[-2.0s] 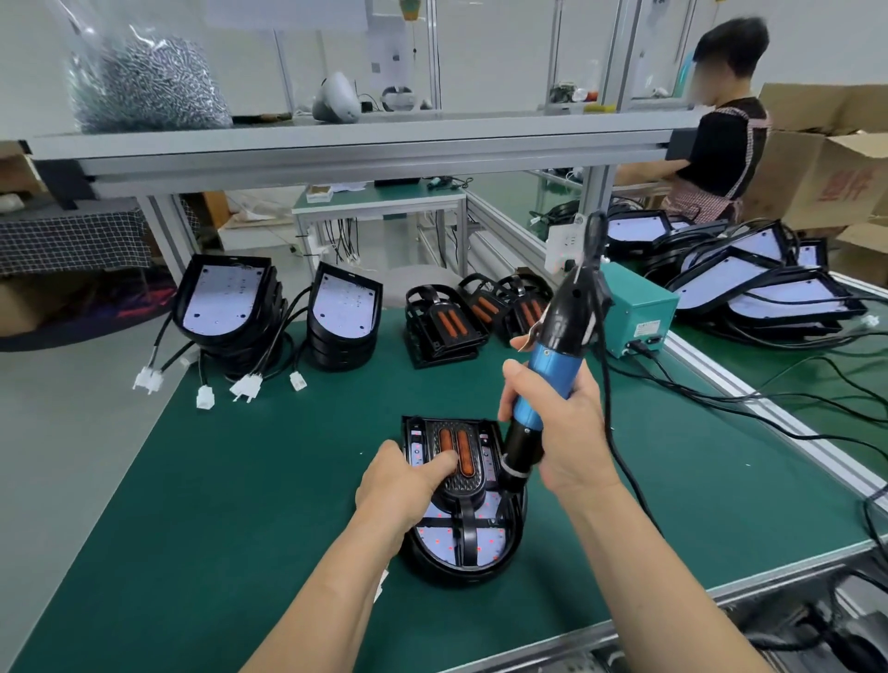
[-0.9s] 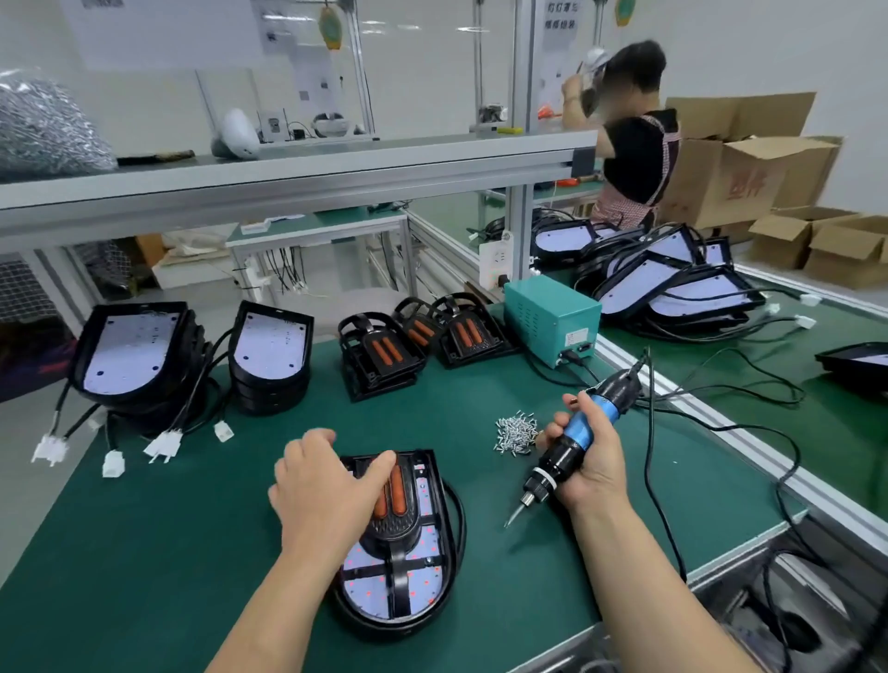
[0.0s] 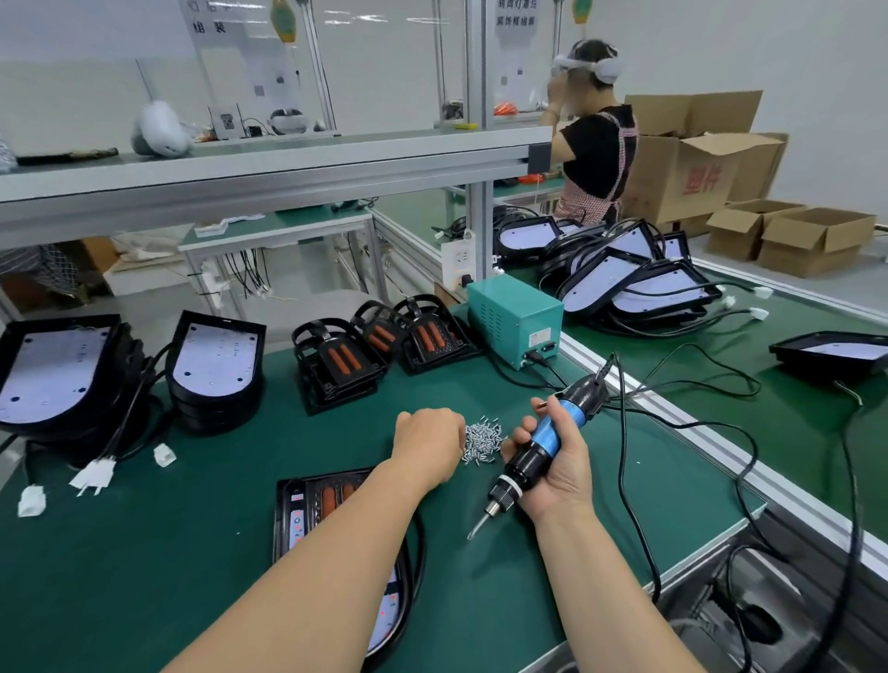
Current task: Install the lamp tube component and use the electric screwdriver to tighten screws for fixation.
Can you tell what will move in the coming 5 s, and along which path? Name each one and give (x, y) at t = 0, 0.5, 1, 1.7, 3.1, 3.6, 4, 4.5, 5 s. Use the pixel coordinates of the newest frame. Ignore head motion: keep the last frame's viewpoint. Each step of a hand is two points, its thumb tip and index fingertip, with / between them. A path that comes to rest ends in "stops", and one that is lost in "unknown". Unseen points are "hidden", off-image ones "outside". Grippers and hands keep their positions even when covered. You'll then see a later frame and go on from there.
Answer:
blue and black electric screwdriver: (548, 436) (547, 436) (541, 439) (510, 385) (496, 395) (491, 399) (497, 408) (488, 404) (464, 383)
small silver screw: hidden hidden hidden (387, 509) (370, 528) (364, 533) (352, 530) (342, 526) (341, 529)
left hand: (441, 445)/(457, 443) (449, 447)/(449, 440) (419, 472)/(431, 471) (385, 527)/(386, 504) (370, 541)/(374, 516) (361, 544)/(364, 522) (337, 542)/(349, 536) (332, 537)/(335, 522) (275, 507)/(250, 513)
right hand: (542, 397)/(533, 403) (543, 396)/(534, 403) (532, 397)/(530, 406) (485, 344)/(496, 355) (471, 353)/(484, 362) (464, 359)/(479, 365) (474, 368)/(490, 373) (460, 367)/(480, 373) (434, 350)/(453, 350)

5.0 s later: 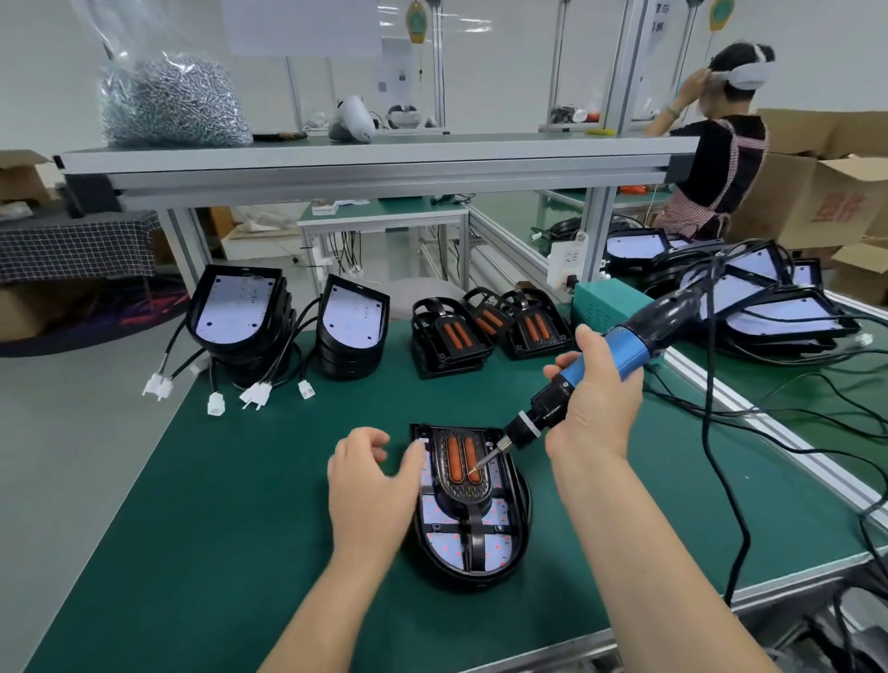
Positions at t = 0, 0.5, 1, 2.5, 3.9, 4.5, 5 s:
blue and black electric screwdriver: (599, 364) (508, 368) (485, 375) (449, 375) (667, 430) stops
black lamp assembly with orange strips: (468, 501) (465, 504) (460, 504) (460, 507) (489, 498) stops
small silver screw: (473, 469) (443, 516) (438, 518) hidden hidden hidden hidden
left hand: (416, 440)/(395, 442) (452, 455)/(410, 486) (449, 460)/(400, 484) (429, 468)/(405, 485) (560, 407)/(563, 411) (563, 427)/(568, 433) (560, 433)/(569, 430)
right hand: (577, 329)/(592, 333) (472, 345)/(491, 346) (450, 354)/(468, 351) (404, 379)/(423, 364) (668, 392)/(660, 398) stops

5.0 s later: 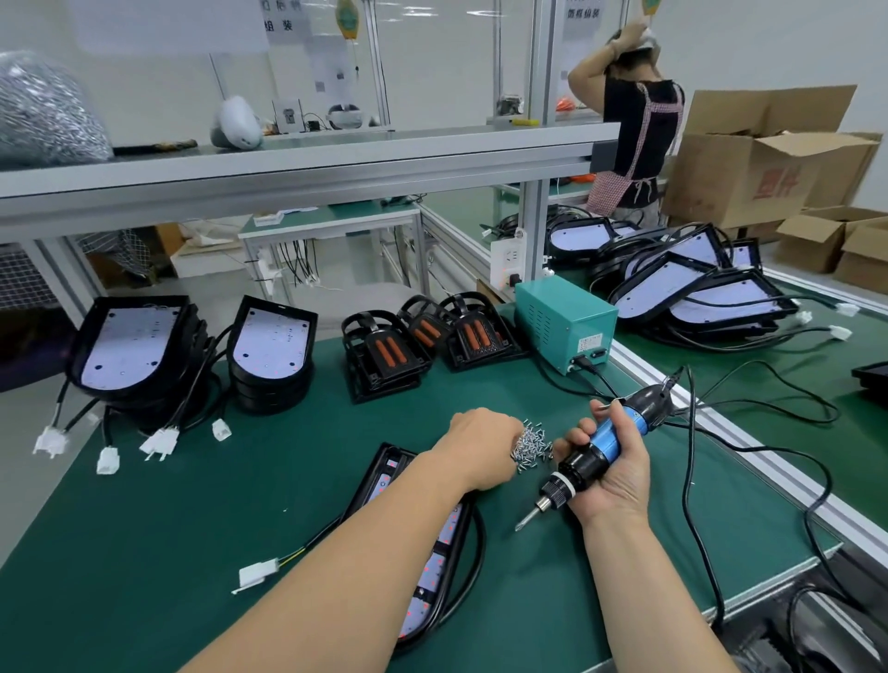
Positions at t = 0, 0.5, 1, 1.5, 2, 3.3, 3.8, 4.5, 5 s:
blue and black electric screwdriver: (605, 444) (604, 443) (590, 415) (573, 379) (562, 378) (560, 379) (524, 339) (444, 328) (445, 334)
small silver screw: hidden hidden (441, 458) (423, 487) (414, 492) (413, 487) (405, 463) (386, 462) (388, 462)
left hand: (496, 454)/(505, 451) (486, 431)/(512, 432) (439, 473)/(439, 457) (424, 507)/(420, 495) (418, 515)/(410, 499) (371, 481)/(334, 461) (425, 508)/(389, 499) (422, 515)/(406, 498) (421, 513)/(406, 496)
right hand: (603, 400)/(595, 407) (604, 399)/(597, 409) (590, 363)/(585, 379) (551, 327)/(559, 342) (540, 330)/(550, 343) (532, 336)/(553, 344) (494, 308)/(514, 313) (408, 308)/(431, 309) (410, 313)/(431, 314)

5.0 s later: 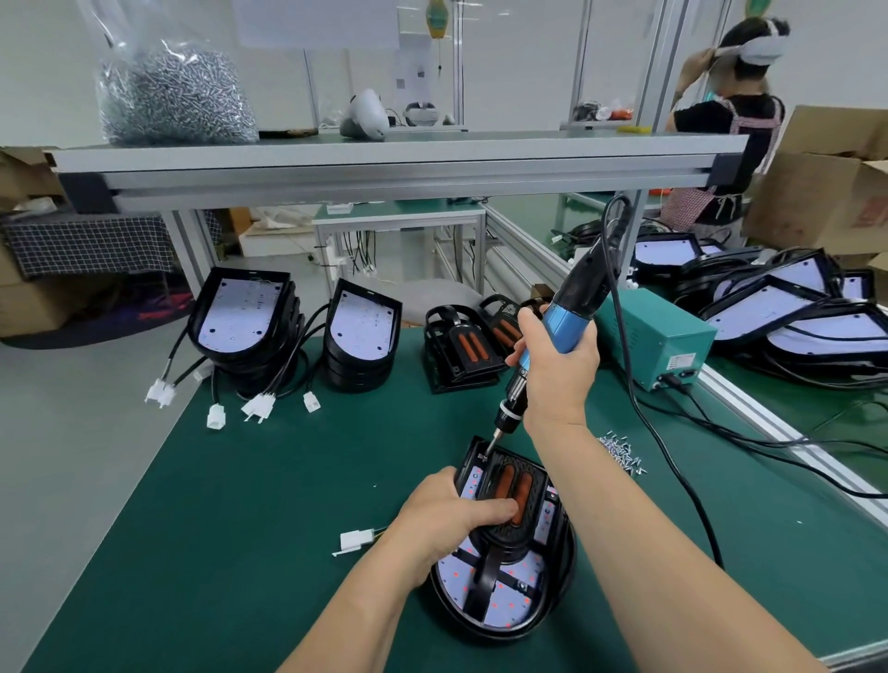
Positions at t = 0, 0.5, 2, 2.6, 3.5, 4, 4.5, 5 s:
blue and black electric screwdriver: (556, 336) (552, 332) (503, 341) (542, 349) (718, 453) (696, 461) (700, 474) (714, 483)
left hand: (517, 508)/(494, 490) (516, 511)/(493, 491) (517, 508)/(492, 489) (519, 510)/(495, 490) (513, 512)/(495, 494) (516, 512)/(492, 496) (513, 499)/(464, 503) (519, 504)/(483, 497)
right hand: (524, 311)/(543, 314) (518, 309)/(536, 314) (462, 340)/(487, 336) (503, 323)/(527, 320) (704, 410)/(719, 437) (674, 437)/(708, 453) (697, 454)/(714, 469) (671, 499)/(704, 477)

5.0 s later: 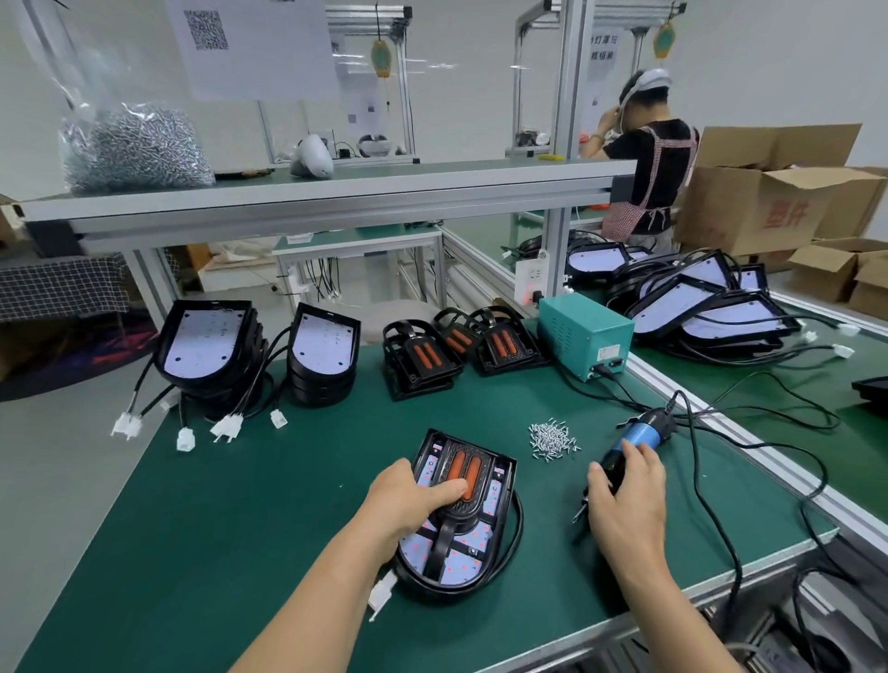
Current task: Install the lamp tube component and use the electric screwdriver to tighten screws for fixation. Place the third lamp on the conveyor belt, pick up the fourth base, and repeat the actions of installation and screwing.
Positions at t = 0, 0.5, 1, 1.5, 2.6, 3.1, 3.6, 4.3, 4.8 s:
black lamp assembly with orange strips: (458, 511) (448, 465) (500, 426) (594, 405) hidden hidden hidden outside outside
left hand: (468, 483)/(439, 483) (451, 443)/(431, 441) (487, 415)/(476, 404) (534, 407)/(523, 420) unknown
right hand: (597, 466)/(625, 446) (600, 453)/(626, 434) (557, 434)/(507, 430) (587, 453)/(574, 424) unknown

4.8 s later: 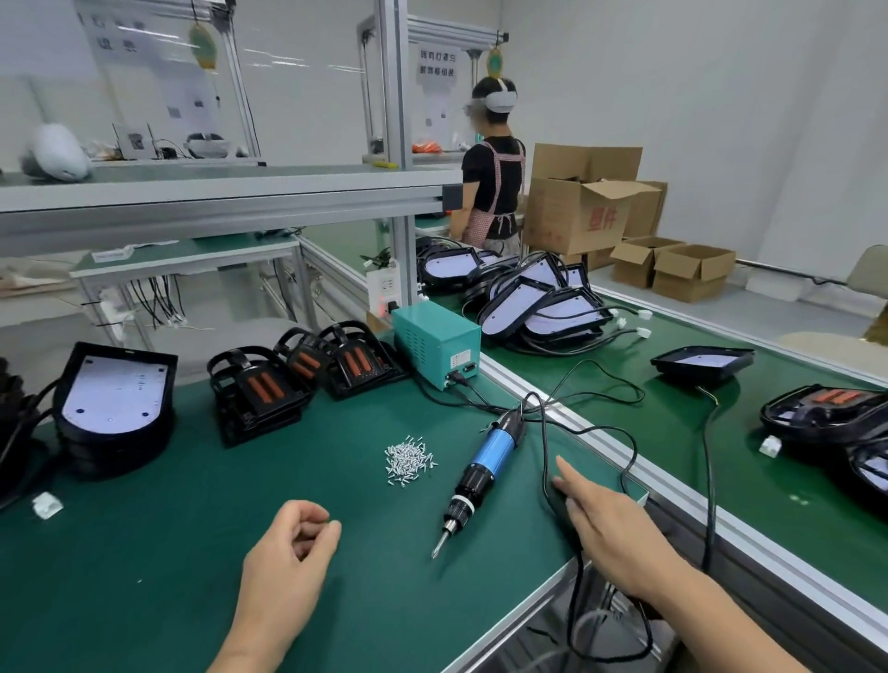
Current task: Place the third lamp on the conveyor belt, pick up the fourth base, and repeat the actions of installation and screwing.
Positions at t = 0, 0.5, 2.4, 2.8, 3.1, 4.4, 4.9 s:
black lamp base with white LED board: (115, 393) (115, 393) hidden (208, 528) (260, 528) (283, 572) (270, 548)

